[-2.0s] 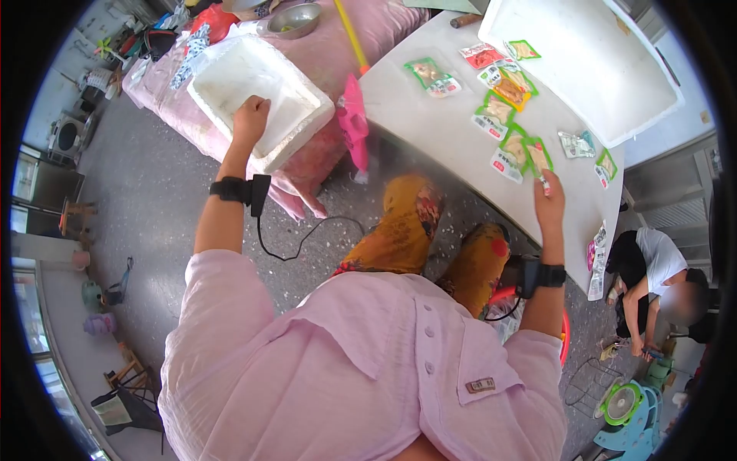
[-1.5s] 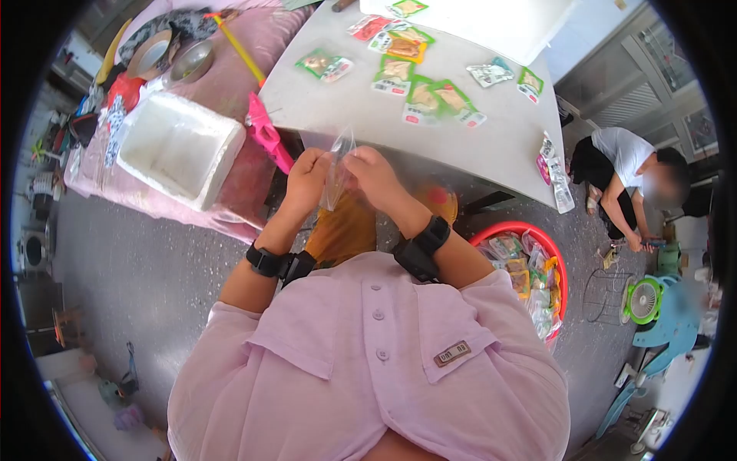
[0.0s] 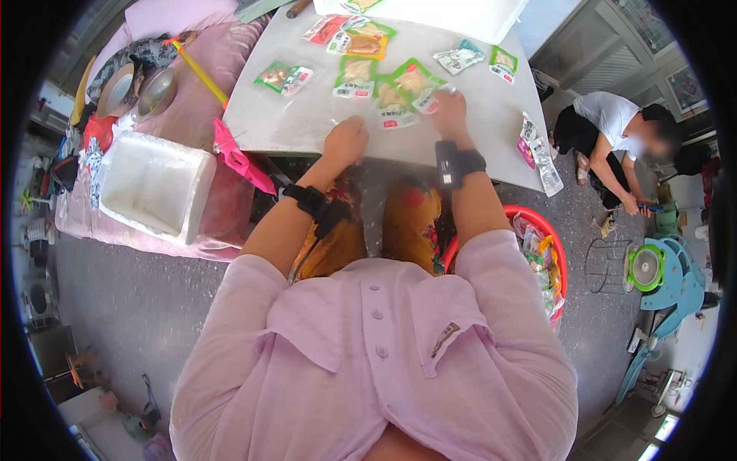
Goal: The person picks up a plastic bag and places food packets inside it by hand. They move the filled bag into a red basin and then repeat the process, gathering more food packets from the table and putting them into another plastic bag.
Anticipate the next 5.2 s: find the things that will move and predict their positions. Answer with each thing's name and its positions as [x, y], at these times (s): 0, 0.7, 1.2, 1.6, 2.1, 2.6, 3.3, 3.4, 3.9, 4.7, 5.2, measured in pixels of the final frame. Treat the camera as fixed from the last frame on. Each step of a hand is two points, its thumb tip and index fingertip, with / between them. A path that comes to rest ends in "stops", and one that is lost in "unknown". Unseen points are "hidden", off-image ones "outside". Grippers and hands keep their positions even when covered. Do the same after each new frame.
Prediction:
clear plastic bag: [328, 121] [339, 131] [343, 124] [322, 119] [324, 120] [337, 124] [338, 124] [338, 124] [337, 121] [325, 124] [330, 127]
green-edged food packet: [419, 84] [405, 135] [345, 126] [325, 118] [322, 119] [336, 124] [327, 133] [324, 132] [320, 135] [309, 138] [311, 142]
green-edged food packet: [356, 76] [356, 76] [356, 76] [356, 76] [356, 78] [418, 121] [352, 120] [346, 118] [338, 119] [330, 114] [332, 115]
green-edged food packet: [393, 104] [393, 104] [393, 104] [393, 104] [393, 104] [393, 104] [393, 104] [393, 104] [390, 97] [398, 97] [416, 114]
left hand: [362, 129]/[359, 126] [368, 127]/[365, 127] [369, 131]/[366, 131] [358, 133]/[356, 132] [358, 141]/[354, 140] [370, 127]/[369, 129] [378, 132]/[374, 133] [374, 132]/[371, 133] [374, 140]/[370, 141] [357, 149]/[352, 149] [360, 144]/[357, 144]
right hand: [434, 97]/[435, 88] [427, 132]/[423, 122] [383, 129]/[384, 134] [375, 93]/[373, 79] [366, 73]/[367, 69] [447, 126]/[442, 120] [387, 142]/[386, 142] [382, 141]/[383, 139] [398, 105]/[417, 104] [383, 120]/[393, 96] [442, 127]/[440, 122]

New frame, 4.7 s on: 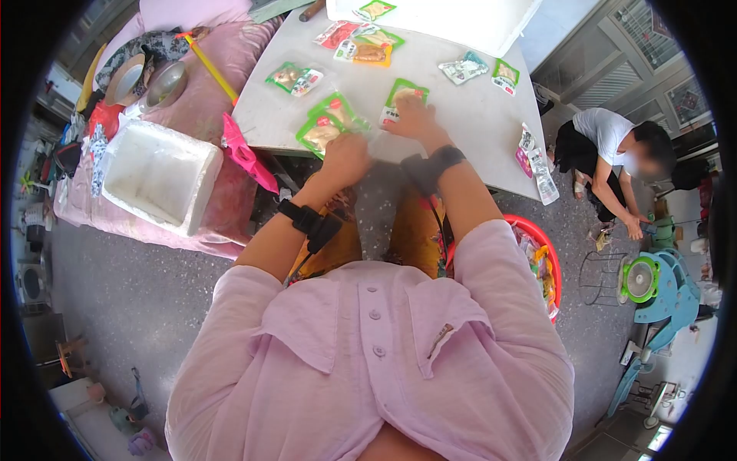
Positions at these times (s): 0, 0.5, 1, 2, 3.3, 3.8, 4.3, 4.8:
clear plastic bag: [334, 124] [338, 128] [344, 128] [348, 132] [346, 133] [352, 136] [407, 163] [513, 280]
green-edged food packet: [403, 104] [419, 122] [434, 129] [437, 143] [360, 130] [355, 130] hidden hidden
left hand: [362, 151]/[358, 150] [366, 145]/[363, 146] [375, 142]/[371, 143] [375, 139]/[372, 141] [383, 156]/[380, 149] [369, 190]/[372, 176] [357, 131]/[362, 118] [501, 261]/[501, 260]
right hand: [388, 125]/[399, 102] [445, 134]/[442, 129] [454, 134]/[455, 134] [452, 150]/[450, 145] [387, 142]/[382, 140] [404, 139]/[404, 126] [459, 141]/[453, 137] [523, 288]/[527, 277]

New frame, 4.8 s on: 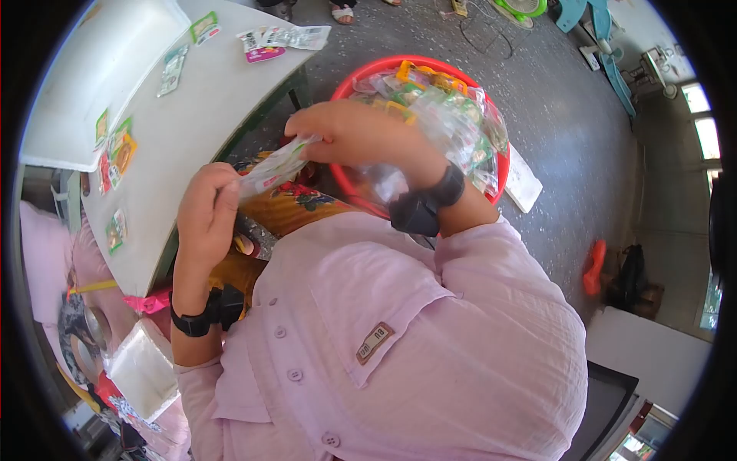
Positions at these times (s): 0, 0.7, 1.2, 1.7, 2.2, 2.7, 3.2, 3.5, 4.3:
clear plastic bag: [276, 166] [491, 130] [477, 161] hidden hidden hidden hidden hidden hidden
clear plastic bag: hidden hidden hidden hidden hidden [153, 370] [141, 295] [153, 261] [105, 247]
left hand: [227, 183]/[229, 181] [250, 188]/[249, 184] [238, 218]/[237, 214] [184, 230]/[184, 229] [160, 361]/[157, 362] [150, 365]/[155, 367] [156, 283]/[159, 287] [149, 279]/[152, 281] [122, 250]/[110, 240]
right hand: [306, 151]/[302, 138] [506, 131]/[508, 132] [458, 189]/[459, 189] [406, 145]/[411, 144] [206, 188]/[204, 184] [210, 204]/[210, 200] [150, 277]/[155, 272] [150, 243]/[157, 247] [133, 225]/[138, 224]

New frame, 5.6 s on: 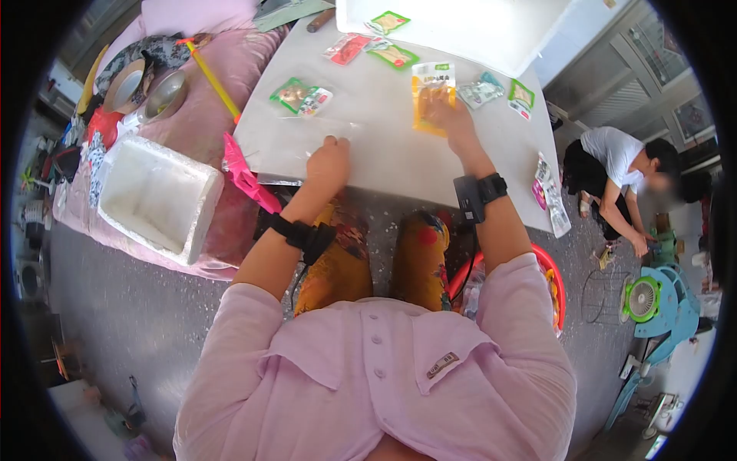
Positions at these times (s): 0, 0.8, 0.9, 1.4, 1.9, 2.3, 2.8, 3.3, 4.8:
clear plastic bag: [322, 138] [302, 141] [300, 139] [302, 135] [302, 138] [303, 142] [309, 138] [312, 143] [356, 154]
yellow food packet: [433, 98] [412, 127] stops
green-edged food packet: [387, 23] [387, 23] [387, 23] [377, 20] [373, 40] [384, 73] [402, 85] [408, 83] [373, 148]
left hand: [341, 157]/[340, 151] [339, 152]/[339, 140] [340, 153]/[340, 141] [341, 152]/[342, 140] [340, 152]/[341, 139] [339, 150]/[338, 139] [343, 149]/[341, 150] [351, 152]/[349, 152] [395, 184]/[391, 182]
right hand: [433, 105]/[431, 104] [386, 57]/[398, 42] [376, 50]/[387, 30] [375, 46]/[376, 45] [364, 45]/[370, 34] [380, 76]/[380, 70] [416, 88]/[429, 81] [430, 78]/[427, 75] [408, 168]/[403, 165]

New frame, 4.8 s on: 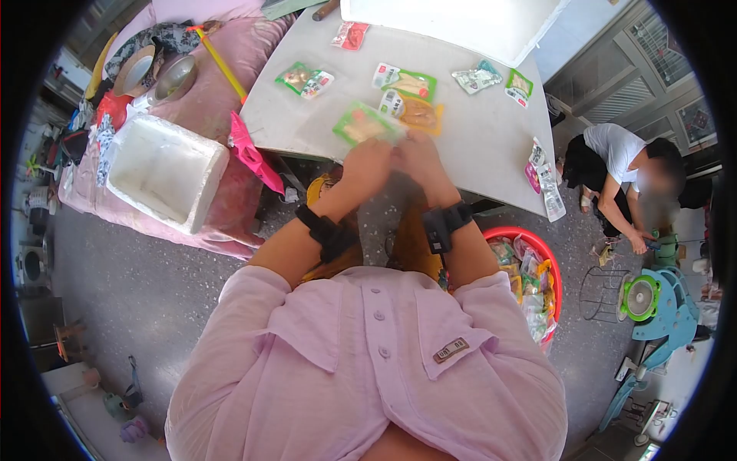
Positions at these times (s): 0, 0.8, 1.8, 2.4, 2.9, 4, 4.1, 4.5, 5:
green-edged food packet: [368, 126] [351, 117] [353, 119] [358, 123] [359, 124] [373, 107] [374, 105] [371, 108] [366, 116]
green-edged food packet: [405, 82] [397, 81] [408, 87] [442, 134] [421, 135] [357, 137] stops
green-edged food packet: [518, 88] [518, 88] [518, 88] [518, 88] [518, 88] [519, 85] [519, 82] [499, 103] [472, 161]
left hand: [387, 157]/[384, 155] [380, 160]/[379, 160] [380, 158]/[378, 159] [390, 139]/[388, 139] [399, 137]/[395, 137] [397, 154]/[395, 152] stops
right hand: [400, 144]/[396, 141] [391, 83]/[399, 67] [410, 72]/[414, 69] [461, 145]/[463, 135] [428, 153]/[429, 145] [515, 88]/[527, 88] [505, 85]/[520, 84] [484, 123]/[500, 111] [467, 192]/[472, 180]

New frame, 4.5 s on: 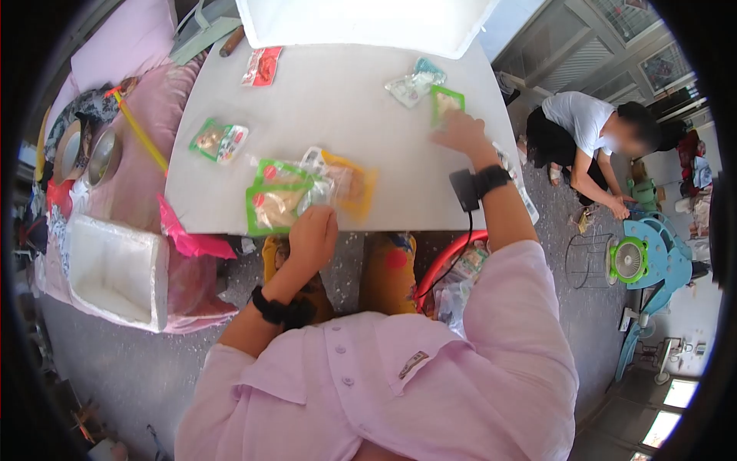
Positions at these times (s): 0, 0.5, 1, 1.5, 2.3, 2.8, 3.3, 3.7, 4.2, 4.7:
clear plastic bag: [286, 197] [283, 196] [283, 203] [296, 202] [321, 210] [441, 300] [504, 333] [498, 335] [481, 316] hidden
green-edged food packet: [287, 177] [283, 187] [285, 197] [281, 199] hidden hidden hidden hidden hidden hidden
green-edged food packet: [283, 207] [278, 217] [277, 225] [266, 233] hidden hidden hidden hidden hidden hidden
green-edged food packet: [447, 109] [423, 196] [375, 219] [299, 212] hidden hidden hidden hidden hidden hidden
left hand: [333, 217]/[330, 214] [327, 219]/[327, 217] [327, 220]/[324, 217] [336, 246]/[330, 244] [325, 254]/[323, 246] [444, 352]/[446, 347] [440, 336]/[441, 330] [393, 312]/[391, 305] [361, 308]/[361, 304] [147, 284]/[138, 276]
right hand: [432, 141]/[448, 120] [423, 235]/[427, 220] [408, 225]/[398, 217] [333, 236]/[335, 236] [336, 236]/[331, 240] [463, 328]/[446, 335] [529, 327]/[525, 324] [520, 345]/[518, 344] [506, 319]/[507, 318] [493, 280]/[494, 275]

